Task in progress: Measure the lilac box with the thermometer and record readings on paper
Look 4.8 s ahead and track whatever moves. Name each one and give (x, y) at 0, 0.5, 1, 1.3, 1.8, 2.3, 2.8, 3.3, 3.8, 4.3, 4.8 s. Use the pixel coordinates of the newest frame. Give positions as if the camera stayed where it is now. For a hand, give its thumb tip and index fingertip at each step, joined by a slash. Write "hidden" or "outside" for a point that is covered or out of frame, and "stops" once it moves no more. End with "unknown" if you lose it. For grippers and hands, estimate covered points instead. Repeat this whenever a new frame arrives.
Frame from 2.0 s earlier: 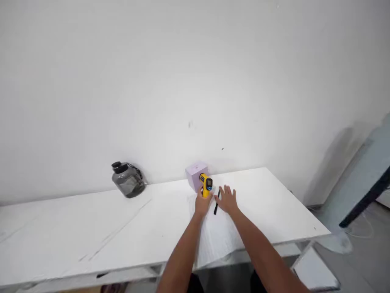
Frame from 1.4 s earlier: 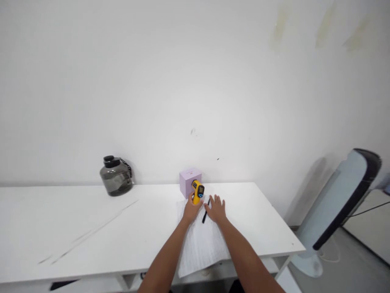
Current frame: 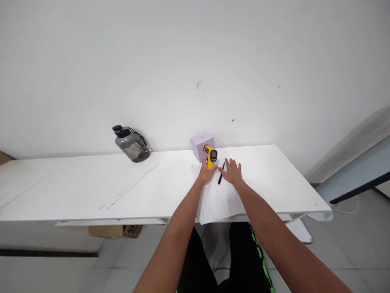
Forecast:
yellow infrared thermometer: (210, 155) (209, 160) (195, 168) (186, 173) (191, 170) (189, 172) stops
black pen: (221, 173) (221, 173) (221, 173) (221, 173) (221, 173) (238, 183) (231, 184) stops
right hand: (219, 166)/(225, 159) (217, 167)/(225, 158) (219, 175)/(226, 164) (229, 177)/(225, 169) (225, 181)/(224, 180) (220, 179)/(219, 189) (212, 187)/(221, 194) stops

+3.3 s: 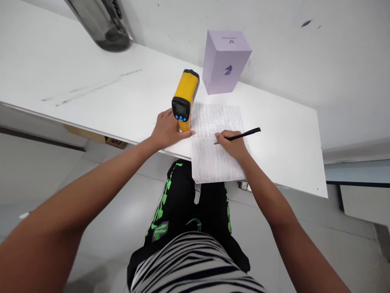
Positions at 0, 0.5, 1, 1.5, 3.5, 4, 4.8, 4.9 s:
black pen: (238, 136) (239, 137) (238, 136) (238, 136) hidden hidden (231, 137) (212, 123)

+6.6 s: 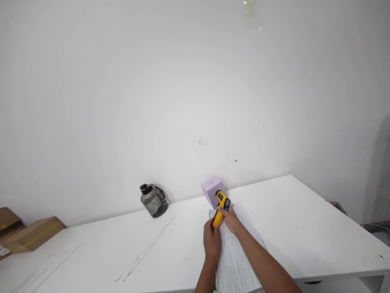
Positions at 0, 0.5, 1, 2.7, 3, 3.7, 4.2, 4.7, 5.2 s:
yellow infrared thermometer: (222, 206) (220, 205) (205, 218) hidden hidden (214, 214) stops
black pen: hidden hidden (218, 212) (248, 225) (245, 222) (241, 223) stops
right hand: (218, 206)/(219, 202) (217, 208)/(219, 204) (213, 221)/(209, 215) (237, 214)/(235, 227) (235, 219)/(239, 232) (234, 223)/(237, 235) stops

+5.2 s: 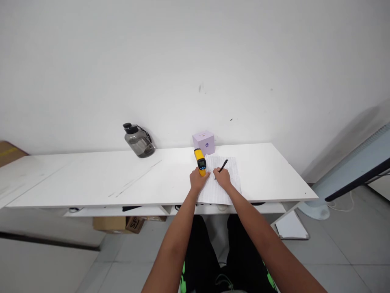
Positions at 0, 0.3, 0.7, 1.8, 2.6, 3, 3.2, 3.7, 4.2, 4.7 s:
yellow infrared thermometer: (200, 160) (200, 160) (201, 161) (200, 160) (204, 158) (207, 161) (207, 161) (208, 162) (209, 157) (207, 155)
left hand: (208, 172)/(202, 172) (208, 172)/(202, 172) (208, 172)/(202, 172) (208, 172)/(202, 171) (206, 167)/(201, 160) (204, 171)/(200, 162) (201, 171)/(199, 161) (203, 173)/(201, 162) (203, 164)/(204, 157) (205, 160)/(204, 156)
right hand: (216, 170)/(216, 176) (216, 169)/(217, 176) (216, 169)/(217, 176) (216, 170)/(216, 176) (218, 162)/(214, 168) (219, 161)/(217, 161) (218, 162)/(217, 158) (216, 164)/(214, 160) (214, 163)/(215, 155) (214, 163)/(217, 155)

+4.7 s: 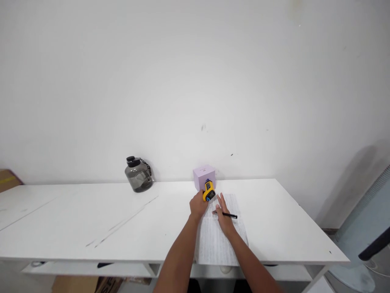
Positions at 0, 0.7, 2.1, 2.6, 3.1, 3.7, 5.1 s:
yellow infrared thermometer: (208, 191) (207, 189) hidden (183, 198) stops
right hand: (216, 203)/(220, 192) (219, 202)/(220, 193) (214, 211)/(220, 221) (214, 211)/(221, 220) (214, 213)/(221, 221) (214, 212)/(221, 220) (214, 210)/(222, 219)

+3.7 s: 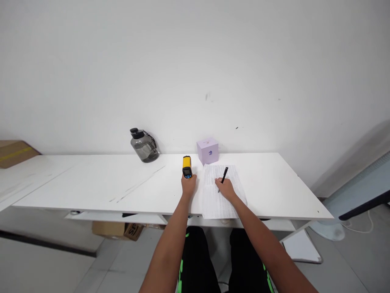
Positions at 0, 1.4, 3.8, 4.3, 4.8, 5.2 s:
yellow infrared thermometer: (187, 167) (188, 167) (208, 161) (205, 160) (199, 161) (198, 161)
left hand: (194, 176)/(192, 175) (195, 175)/(190, 172) (205, 170)/(205, 161) (204, 170)/(203, 162) (204, 171)/(200, 168) (204, 171)/(201, 168)

